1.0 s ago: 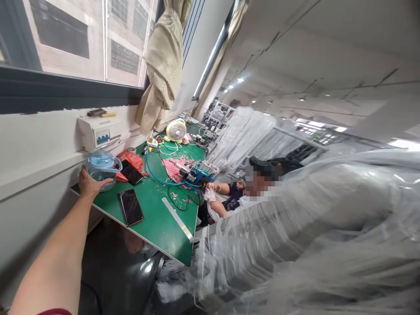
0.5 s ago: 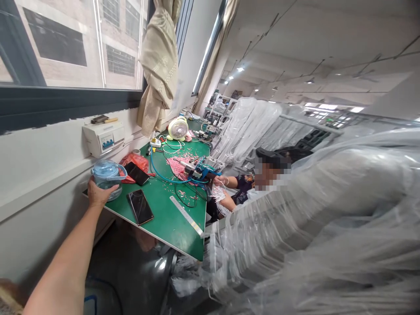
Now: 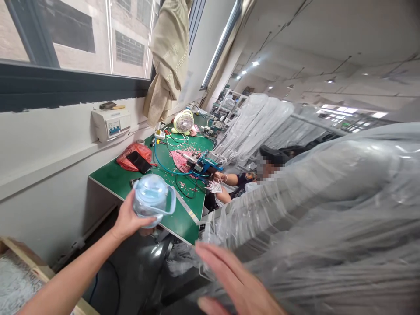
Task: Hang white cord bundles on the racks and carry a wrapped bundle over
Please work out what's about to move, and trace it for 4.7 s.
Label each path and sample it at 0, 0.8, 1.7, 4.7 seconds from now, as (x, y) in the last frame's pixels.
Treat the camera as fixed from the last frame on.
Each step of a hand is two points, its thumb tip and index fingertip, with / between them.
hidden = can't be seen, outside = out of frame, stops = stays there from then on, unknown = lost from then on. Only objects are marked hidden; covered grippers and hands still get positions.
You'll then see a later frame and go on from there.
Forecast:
clear blue water bottle: (151, 199) (175, 216) (176, 248) (200, 271)
left hand: (154, 217)/(140, 189) (178, 238)/(171, 205) (156, 227)/(180, 234) (171, 242)/(189, 244)
right hand: (211, 296)/(197, 254) (169, 220)/(183, 195) (183, 266)/(177, 225) (241, 304)/(209, 264)

